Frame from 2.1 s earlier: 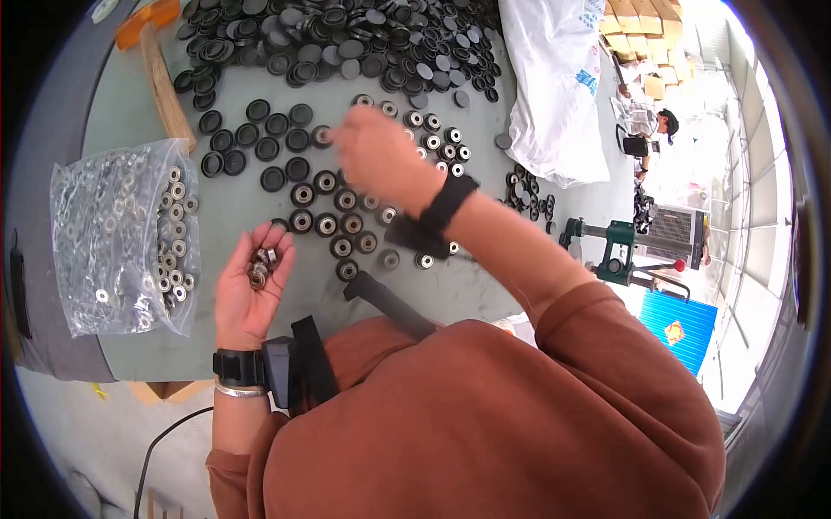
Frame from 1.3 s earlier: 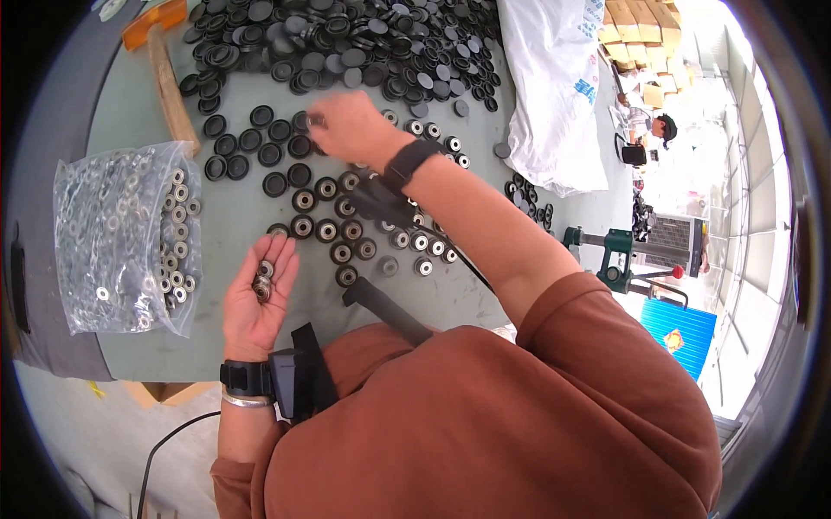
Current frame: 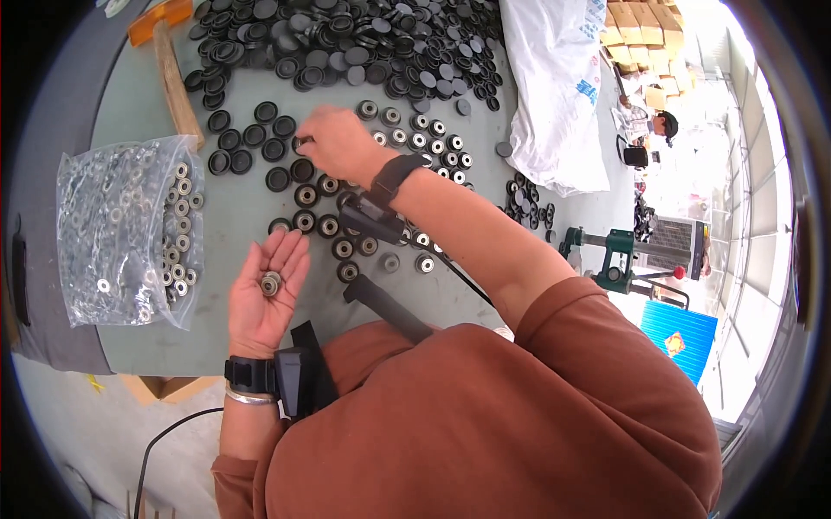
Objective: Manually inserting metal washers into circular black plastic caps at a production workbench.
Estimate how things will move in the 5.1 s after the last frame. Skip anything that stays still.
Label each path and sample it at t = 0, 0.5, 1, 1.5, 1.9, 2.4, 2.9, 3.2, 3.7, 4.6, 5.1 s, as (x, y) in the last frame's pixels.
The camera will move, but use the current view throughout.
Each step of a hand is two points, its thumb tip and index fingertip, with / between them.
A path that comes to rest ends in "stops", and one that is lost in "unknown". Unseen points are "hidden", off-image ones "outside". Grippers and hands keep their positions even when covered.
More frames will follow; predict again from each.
black plastic cap: (278, 179) (278, 179) (278, 179) (278, 179) (278, 179) (278, 179) (278, 179) (308, 183) hidden hidden hidden
black plastic cap: (301, 170) (301, 170) (301, 170) (301, 170) (301, 170) (306, 170) (311, 169) (331, 179) hidden hidden hidden
black plastic cap: (303, 144) (327, 148) (327, 148) (327, 148) (327, 148) (327, 148) (337, 150) (343, 151) (346, 151) stops
left hand: (250, 243)/(283, 232) (247, 246)/(284, 232) (255, 243)/(298, 234) (246, 246)/(281, 237) (240, 245)/(285, 232) (226, 252)/(264, 239) (301, 237)/(260, 199) (333, 230)/(295, 183) (295, 255)/(266, 230) (198, 286)/(223, 274) (200, 265)/(218, 241)
right hand: (302, 147)/(304, 139) (289, 257)/(284, 246) (300, 287)/(288, 275) (304, 182)/(310, 177) (286, 282)/(277, 268) (279, 188)/(282, 181) (315, 190)/(312, 140) (348, 206)/(340, 163) (289, 172)/(279, 147) (155, 243)/(144, 226) (227, 309)/(213, 291)

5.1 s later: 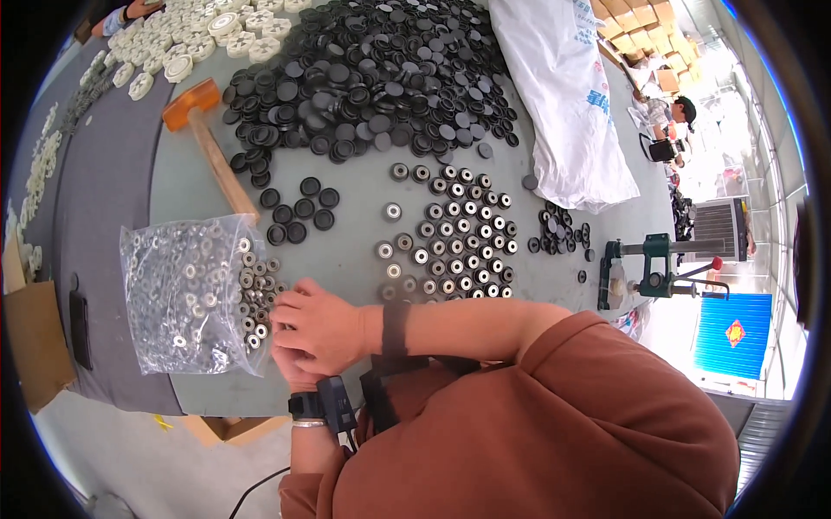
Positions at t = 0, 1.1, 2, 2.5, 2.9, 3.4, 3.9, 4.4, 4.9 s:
handful of metal washers: hidden (327, 337) (337, 344) (332, 337) (336, 333) (338, 334) (346, 340) stops
left hand: (270, 322)/(284, 301) (302, 312)/(324, 296) (317, 318)/(335, 309) (311, 313)/(330, 298) (319, 312)/(335, 303) (320, 312)/(337, 303) (329, 316)/(350, 306) (321, 316)/(342, 303) (323, 315)/(341, 310)
right hand: (299, 358)/(285, 343) (357, 339)/(345, 331) (373, 245)/(373, 234) (357, 344)/(354, 334) (374, 300)/(372, 288) (371, 270)/(370, 264) (368, 323)/(352, 317) (353, 284)/(345, 272) (353, 335)/(344, 325)

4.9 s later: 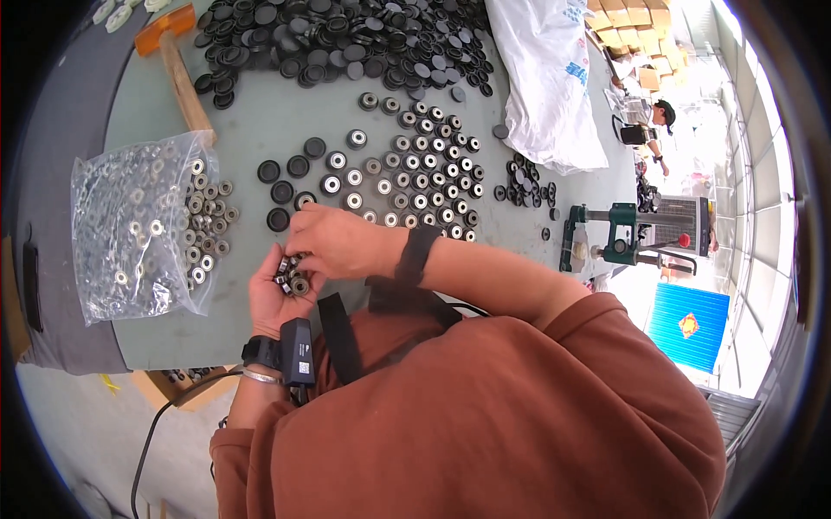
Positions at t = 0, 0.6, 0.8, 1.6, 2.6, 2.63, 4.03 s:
left hand: (274, 244)/(294, 239) (275, 249)/(299, 234) (273, 249)/(297, 234) (265, 248)/(284, 232) (262, 245)/(283, 224) (262, 244)/(283, 223) (268, 252)/(293, 243)
right hand: (305, 265)/(296, 254) (297, 172)/(303, 163) (298, 172)/(303, 162) (312, 211)/(306, 201) (305, 236)/(301, 221) (301, 257)/(296, 242) (294, 265)/(293, 257)

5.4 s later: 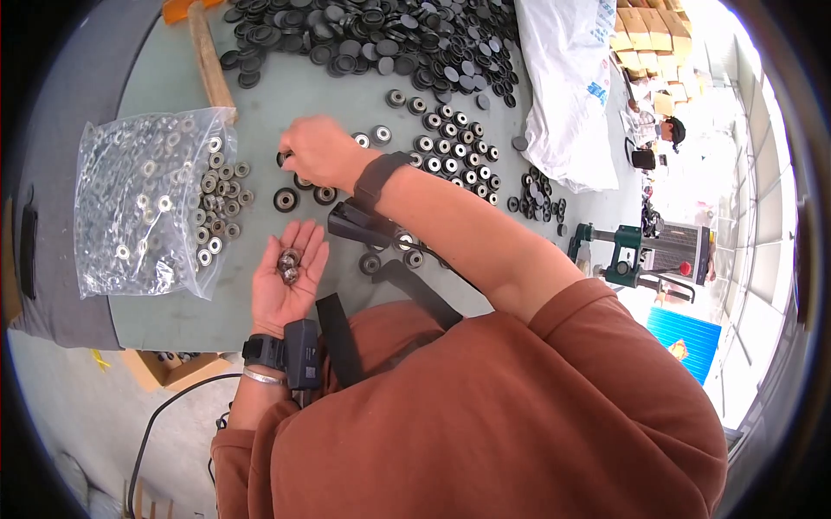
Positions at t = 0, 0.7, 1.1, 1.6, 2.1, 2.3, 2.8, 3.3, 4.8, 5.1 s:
handful of metal washers: (288, 266) (283, 271) (291, 266) (288, 266) (284, 270) (279, 274) stops
black plastic cap: (286, 200) (324, 211) (341, 182) (341, 182) (341, 182) (341, 182) (341, 182) (341, 182) (341, 182) hidden
black plastic cap: hidden hidden hidden hidden (314, 139) (314, 139) (302, 128) (305, 124) (305, 124) hidden
left hand: (271, 237)/(298, 222) (264, 241)/(291, 230) (270, 237)/(296, 228) (278, 231)/(295, 237) (272, 239)/(289, 242) stops
right hand: (288, 166)/(292, 156) (320, 217)/(307, 184) (363, 135)/(378, 101) (322, 94)/(348, 53) (356, 134)/(364, 97) (353, 124)/(354, 112) (310, 138)/(317, 128) (361, 111)/(366, 96) (343, 104)/(341, 94) (269, 111)/(264, 103)

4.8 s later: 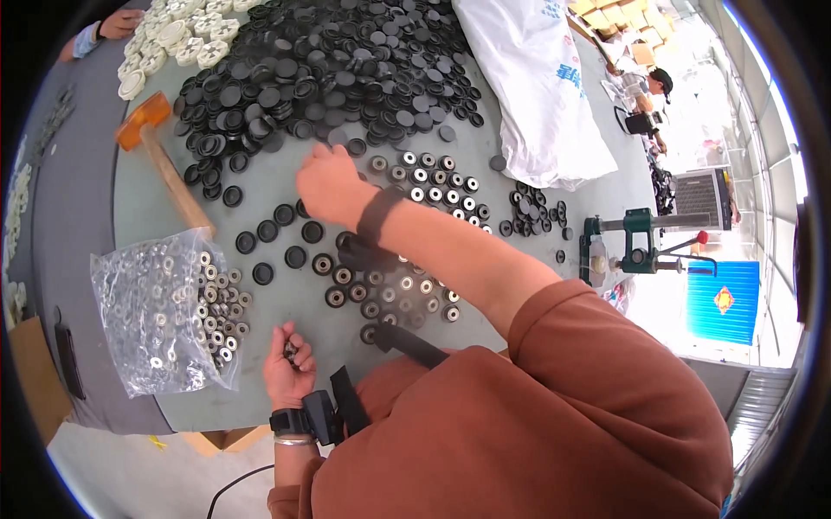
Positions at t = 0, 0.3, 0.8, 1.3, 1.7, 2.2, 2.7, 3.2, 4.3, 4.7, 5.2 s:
black plastic cap: (232, 196) (231, 193) (215, 213) (221, 219) (228, 235) stops
black plastic cap: hidden hidden hidden hidden hidden (196, 170) (196, 170) (224, 171) (245, 173) stops
right hand: (310, 183)/(305, 172) (245, 208)/(239, 201) (259, 215)/(255, 207) (240, 222)/(240, 213) (240, 188)/(252, 180) (222, 177)/(220, 170) (243, 190)/(246, 179) (252, 193)/(235, 181) (282, 164)/(268, 150) (308, 171)/(304, 162) (282, 155)/(294, 151)

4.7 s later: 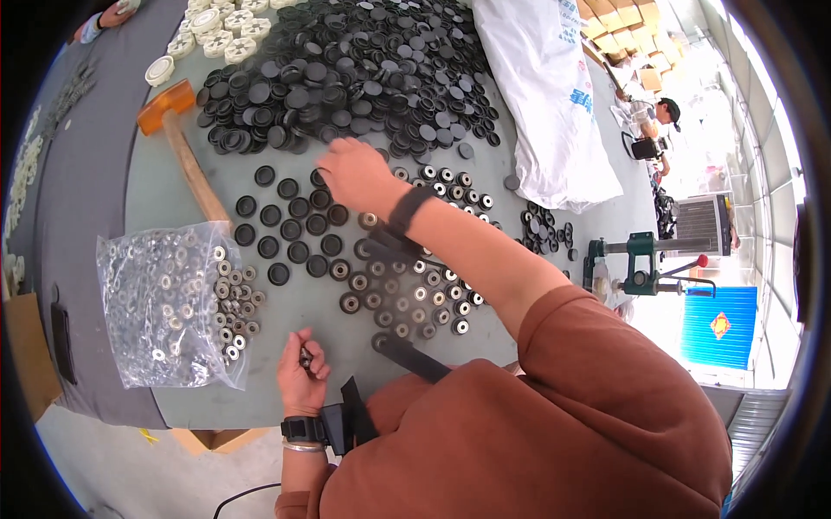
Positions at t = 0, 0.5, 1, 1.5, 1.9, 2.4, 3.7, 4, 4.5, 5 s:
left hand: (288, 335)/(308, 333) (287, 335)/(306, 333) (286, 336)/(306, 333) (286, 336)/(306, 334) (286, 337)/(307, 335) (288, 338)/(307, 335) (294, 319)/(320, 310) (295, 325)/(315, 316) (292, 331)/(312, 320) (288, 325)/(317, 317)
right hand: (328, 179)/(323, 170) (303, 161)/(314, 159) (314, 170)/(313, 159) (340, 175)/(331, 160) (314, 161)/(323, 151) (304, 172)/(302, 155) (340, 342)/(323, 334) (343, 263)/(340, 250) (339, 252)/(342, 247) (327, 355)/(313, 345)

